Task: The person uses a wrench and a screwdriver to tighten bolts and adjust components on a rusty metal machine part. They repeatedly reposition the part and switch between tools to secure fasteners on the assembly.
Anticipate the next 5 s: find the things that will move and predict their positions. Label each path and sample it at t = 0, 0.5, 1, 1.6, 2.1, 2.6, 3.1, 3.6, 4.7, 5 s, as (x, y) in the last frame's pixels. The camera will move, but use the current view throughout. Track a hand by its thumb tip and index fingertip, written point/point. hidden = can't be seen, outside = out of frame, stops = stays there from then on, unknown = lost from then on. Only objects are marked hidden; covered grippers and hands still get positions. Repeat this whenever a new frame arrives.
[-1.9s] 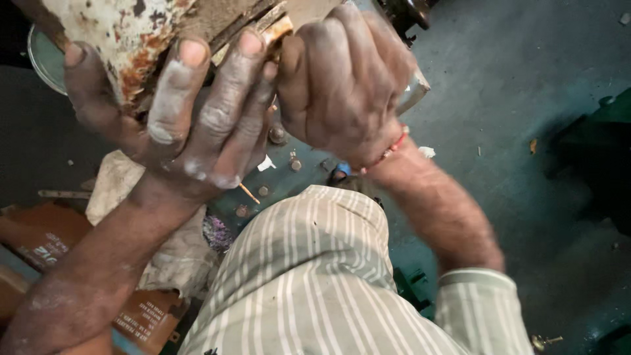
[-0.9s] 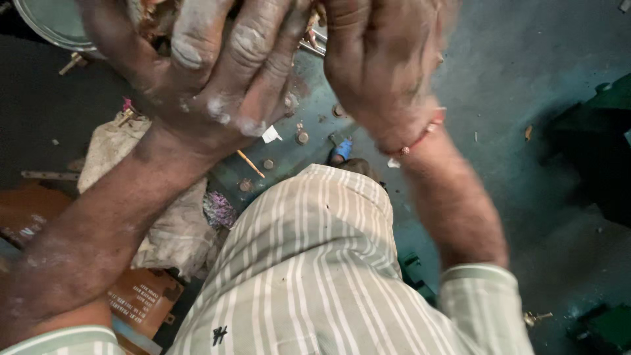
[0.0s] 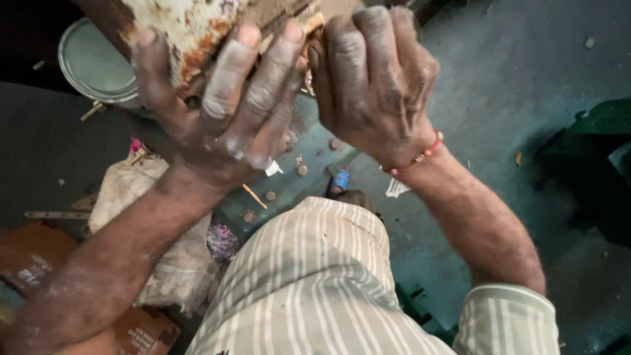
left hand: (272, 104)/(284, 70) (275, 99)/(284, 66) (279, 100)/(289, 64) (287, 102)/(287, 64) (286, 102)/(289, 66) (280, 102)/(288, 68) (291, 108)/(297, 73) (295, 102)/(302, 72) (293, 92)/(301, 61) (288, 91)/(292, 58)
right hand: (334, 48)/(338, 27) (310, 43)/(333, 14) (317, 57)/(341, 41) (321, 51)/(341, 48) (315, 40)/(323, 60) (322, 47)/(338, 26) (333, 54)/(338, 56) (331, 67)/(340, 46) (313, 71)/(341, 41) (314, 42)/(339, 23)

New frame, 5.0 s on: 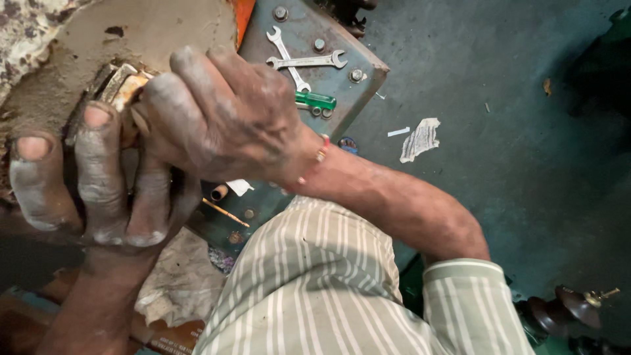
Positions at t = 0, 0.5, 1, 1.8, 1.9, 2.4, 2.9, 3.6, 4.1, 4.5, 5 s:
small rusty nut: (139, 106) (138, 104) (138, 102) hidden hidden hidden (153, 101) (143, 101) (146, 105) (149, 109) (152, 113)
left hand: (185, 146)/(160, 120) (184, 156)/(152, 126) (180, 158)/(162, 126) (164, 156)/(153, 123) (170, 156)/(155, 122) (178, 158)/(160, 127) (219, 160)/(194, 133) (214, 160)/(194, 133) (213, 160)/(194, 131) (206, 157)/(186, 130) (185, 167)/(160, 140)
right hand: (141, 114)/(151, 85) (169, 120)/(165, 95) (142, 126)/(170, 97) (137, 98)/(159, 91) (135, 89)/(164, 97) (155, 105)/(158, 83) (134, 119)/(167, 98) (142, 120)/(135, 91) (136, 108)/(144, 85) (168, 128)/(152, 93) (164, 136)/(165, 117)

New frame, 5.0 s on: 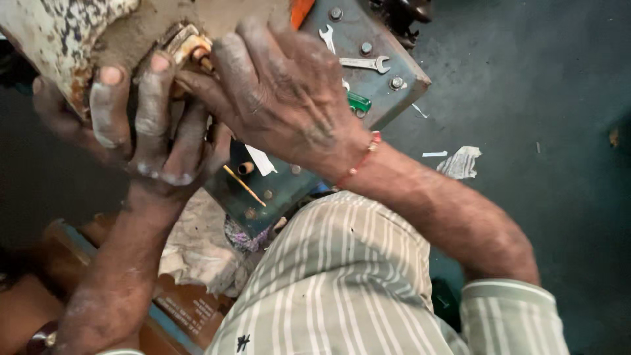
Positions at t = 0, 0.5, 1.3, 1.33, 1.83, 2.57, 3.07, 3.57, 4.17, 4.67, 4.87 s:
silver open-ended wrench: (330, 44) (330, 44) (330, 44) (330, 44) (330, 44) (343, 40) hidden hidden (315, 136) (301, 134) (301, 131)
small rusty nut: (200, 55) (213, 67) (230, 82) (230, 82) (230, 82) (230, 82) (230, 82) (230, 82) hidden hidden hidden
left hand: (218, 122)/(201, 88) (217, 133)/(195, 101) (238, 110)/(225, 82) (239, 107)/(226, 80) (220, 137)/(224, 108) (252, 158)/(243, 135) (244, 137)/(241, 105) (237, 140)/(237, 113) (249, 151)/(256, 129) (252, 151)/(263, 127) (252, 150)/(264, 125)
right hand: (206, 80)/(211, 61) (193, 80)/(199, 66) (256, 98)/(269, 73) (255, 99)/(268, 73) (365, 41)/(366, 38) (339, 37)/(344, 22) (313, 18)/(336, 4) unknown

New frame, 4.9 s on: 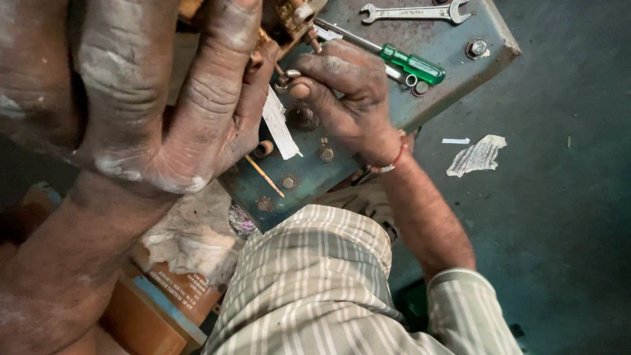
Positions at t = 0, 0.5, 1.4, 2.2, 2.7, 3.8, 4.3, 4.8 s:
silver open-ended wrench: (293, 74) (260, 130) (260, 151) (219, 184) (260, 92) (248, 208) (235, 138) (280, 83)
left hand: (207, 89)/(222, 34) (193, 91)/(198, 36) (208, 121)/(181, 104) (187, 137)/(166, 105) (172, 134)/(154, 98) (132, 127)/(121, 79) (115, 120)/(110, 67) (111, 125)/(115, 81)
right hand: (293, 91)/(298, 70) (232, 184)/(263, 131) (257, 184)/(268, 141) (206, 224)/(234, 180) (273, 101)/(268, 90) (206, 206)/(223, 187) (242, 164)/(262, 141) (324, 45)/(330, 44)

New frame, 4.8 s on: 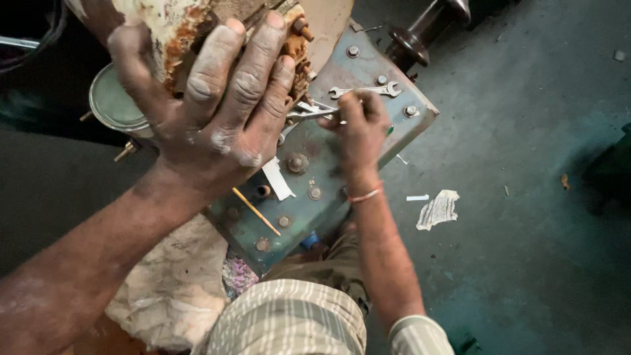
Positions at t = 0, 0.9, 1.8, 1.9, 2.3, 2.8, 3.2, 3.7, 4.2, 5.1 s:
silver open-ended wrench: (315, 114) (287, 140) (281, 157) (282, 155) (324, 108) (277, 165) (310, 111) (348, 101) (342, 94) (346, 71)
left hand: (262, 103)/(274, 79) (263, 100)/(272, 75) (266, 100)/(277, 68) (267, 101)/(279, 68) (263, 103)/(274, 72) (268, 102)/(279, 71) (262, 102)/(275, 77) (263, 102)/(274, 74) (264, 99)/(272, 65) (265, 97)/(275, 58)
right hand: (344, 91)/(345, 93) (310, 138)/(314, 131) (269, 187)/(286, 166) (256, 199)/(273, 179) (360, 84)/(352, 100) (254, 198)/(268, 179) (330, 103)/(334, 98) (400, 64)/(386, 76) (358, 75)/(368, 79) (380, 26)/(368, 51)

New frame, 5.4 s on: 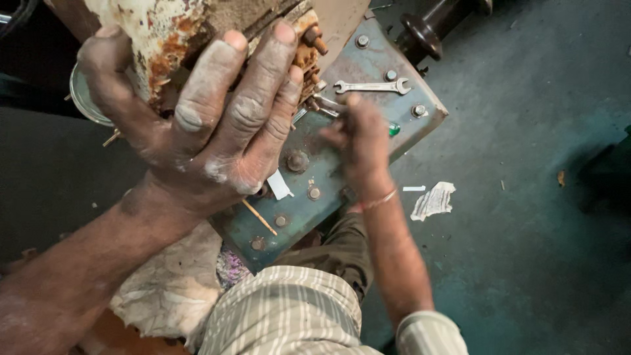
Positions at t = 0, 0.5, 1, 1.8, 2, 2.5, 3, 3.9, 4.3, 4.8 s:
silver open-ended wrench: (331, 106) (292, 144) (295, 137) (299, 130) (299, 147) stops
long silver ring spanner: (329, 112) (329, 112) (329, 112) (329, 112) (329, 112) (329, 112) (315, 109) (371, 95) (339, 75) (348, 22)
green-handled screwdriver: (392, 129) (392, 129) (392, 129) (392, 129) (392, 129) (327, 90) (320, 101) (320, 101) (320, 101) hidden
left hand: (253, 118)/(266, 74) (258, 128)/(265, 87) (274, 101)/(277, 48) (222, 158)/(152, 133) (217, 162)/(153, 152) (187, 162)/(139, 138) (219, 156)/(196, 117) (193, 165)/(166, 122) (210, 131)/(168, 103) (206, 118)/(176, 73)
right hand: (354, 96)/(339, 104) (255, 188)/(264, 175) (241, 191)/(241, 164) (315, 169)/(307, 153) (328, 152)/(324, 141) (338, 90)/(336, 77) (311, 123)/(308, 98) (335, 119)/(327, 124) (281, 131)/(267, 107) (272, 109)/(263, 83)

